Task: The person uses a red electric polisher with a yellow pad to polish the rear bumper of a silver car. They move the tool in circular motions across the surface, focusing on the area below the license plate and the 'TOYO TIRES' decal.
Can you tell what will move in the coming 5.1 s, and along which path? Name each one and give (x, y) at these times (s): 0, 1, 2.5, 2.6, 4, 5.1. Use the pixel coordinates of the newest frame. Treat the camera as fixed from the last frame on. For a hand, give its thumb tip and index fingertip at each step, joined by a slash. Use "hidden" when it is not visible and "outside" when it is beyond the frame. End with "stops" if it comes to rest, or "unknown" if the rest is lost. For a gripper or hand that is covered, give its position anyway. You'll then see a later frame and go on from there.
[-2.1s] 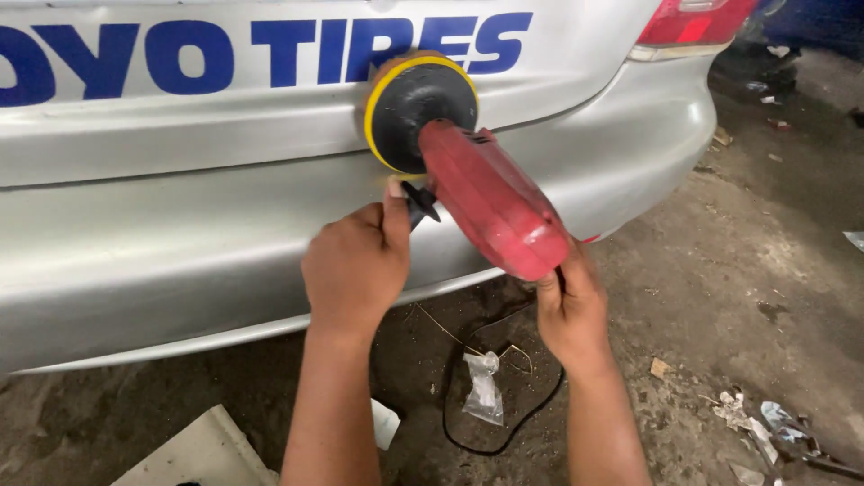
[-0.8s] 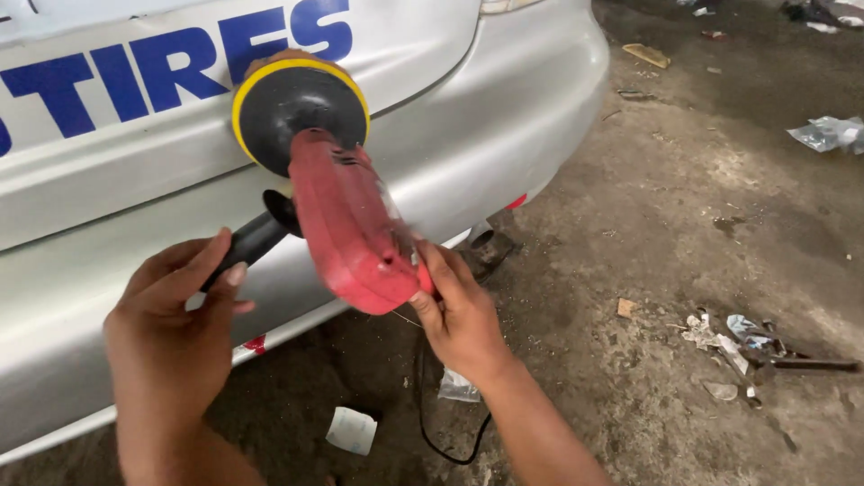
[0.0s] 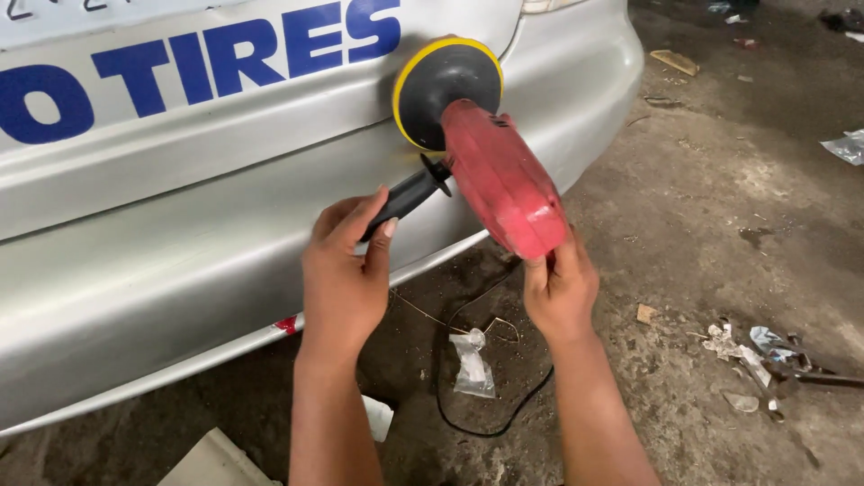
red electric polisher with yellow pad: (483, 155) (384, 203) (512, 217) (519, 217) (449, 168) (202, 227)
left hand: (384, 222)/(380, 185) (315, 256)/(316, 229) (463, 275)/(429, 277) (463, 272)/(433, 270) (370, 216)/(335, 205) (113, 289)/(84, 295)
right hand: (526, 246)/(546, 212) (458, 277)/(471, 232) (542, 295)/(559, 277) (530, 293)/(557, 258) (492, 257)/(501, 237) (321, 315)/(313, 288)

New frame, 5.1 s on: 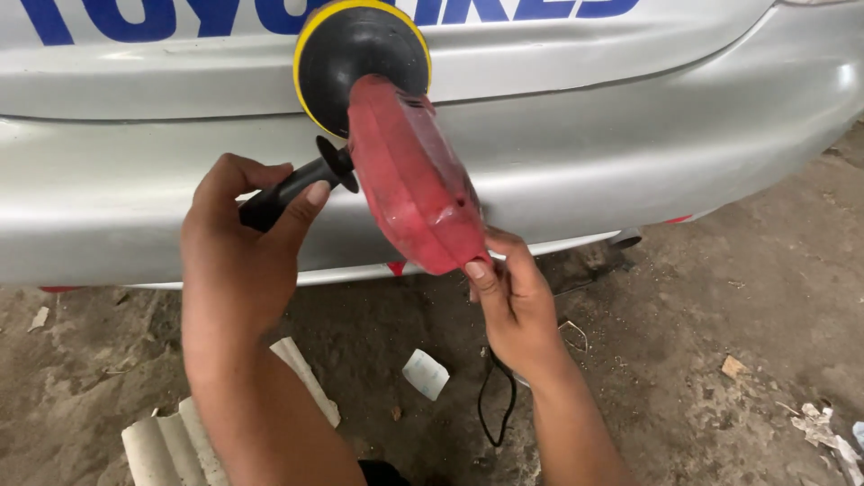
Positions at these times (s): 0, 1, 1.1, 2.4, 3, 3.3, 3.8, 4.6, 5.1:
red electric polisher with yellow pad: (398, 151) (586, 133) (570, 126) (370, 167) (637, 139) (566, 148) (648, 169) (546, 170) (575, 135)
left hand: (316, 188)/(288, 186) (506, 174)/(470, 169) (488, 171)/(455, 165) (313, 216)/(274, 205) (549, 171)/(517, 153) (494, 177)/(463, 167) (576, 201)/(545, 182) (473, 206)/(447, 200) (462, 180)/(446, 145)
right hand: (475, 267)/(469, 239) (651, 242)/(651, 222) (631, 240)/(633, 218) (465, 262)/(464, 226) (664, 245)/(656, 232) (619, 261)/(622, 230) (685, 275)/(682, 244) (612, 285)/(613, 235) (615, 266)/(622, 228)

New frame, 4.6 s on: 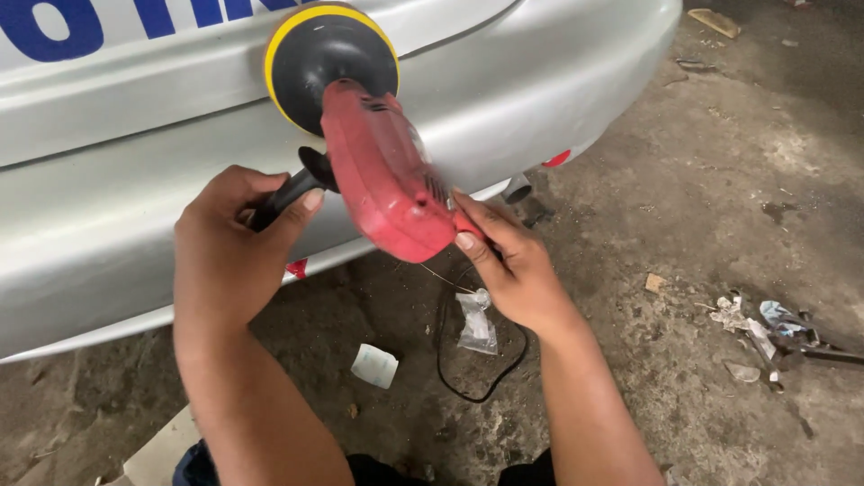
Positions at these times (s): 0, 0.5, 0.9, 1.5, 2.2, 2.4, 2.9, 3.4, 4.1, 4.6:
red electric polisher with yellow pad: (371, 149) (384, 110) (366, 114) (424, 104) (450, 109) (498, 89) (492, 73) (312, 167) (561, 98) (478, 90)
left hand: (311, 199)/(288, 198) (291, 176)/(267, 145) (254, 158)/(211, 133) (335, 168)/(325, 154) (313, 126)/(253, 76) (373, 30)/outside (396, 152)/(368, 142) (177, 210)/(122, 180) (468, 10)/(438, 19) (406, 163)/(373, 158)
right hand: (461, 240)/(457, 195) (457, 222)/(458, 186) (432, 232)/(431, 192) (494, 203)/(489, 167) (457, 227)/(443, 228) (463, 209)/(458, 180) (549, 171)/(532, 177) (369, 278)/(366, 217) (507, 204)/(524, 174) (558, 168)/(569, 135)

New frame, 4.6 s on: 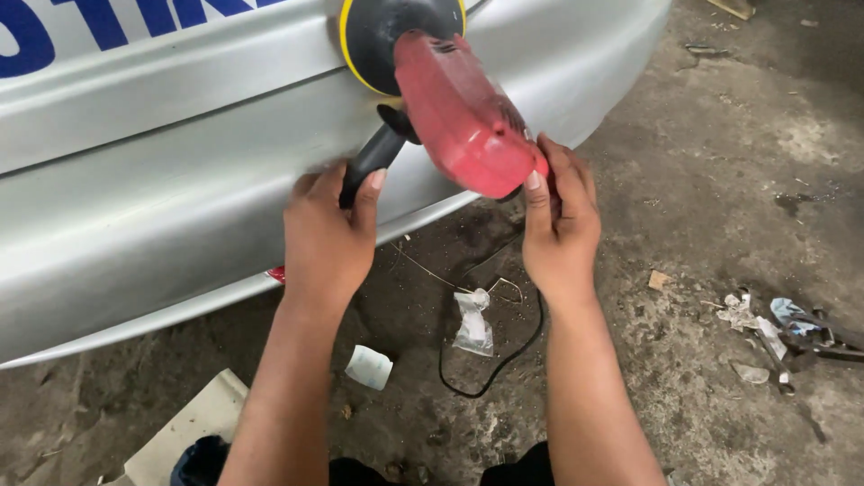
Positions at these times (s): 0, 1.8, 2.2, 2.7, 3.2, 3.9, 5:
red electric polisher with yellow pad: (445, 94) (547, 62) (520, 67) (402, 120) (284, 172) (555, 59) (400, 98)
right hand: (533, 173)/(543, 139) (507, 173)/(531, 138) (507, 178)/(507, 170) (461, 213)/(460, 176) (415, 231)/(409, 190) (484, 166)/(504, 144) (461, 193)/(476, 158)

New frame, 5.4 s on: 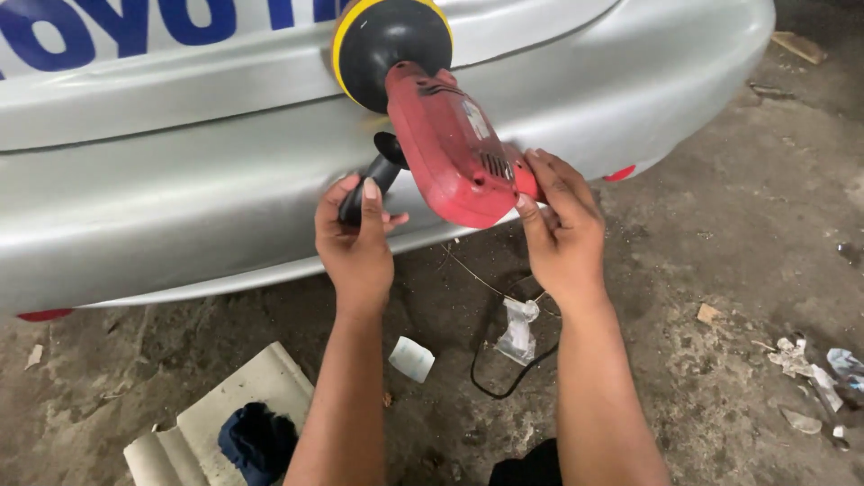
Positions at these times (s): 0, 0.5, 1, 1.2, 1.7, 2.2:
red electric polisher with yellow pad: (435, 124) (326, 144) (245, 164) (205, 170) (92, 194) (40, 199)
left hand: (367, 189)/(358, 178) (240, 199)/(240, 190) (162, 222)/(172, 212) (122, 232)/(133, 222) (46, 263)/(62, 253) (20, 273)/(33, 262)
right hand: (523, 190)/(532, 152) (401, 230)/(404, 189) (334, 247)/(330, 202) (302, 252)/(297, 206) (194, 260)/(180, 208) (158, 257)/(142, 205)

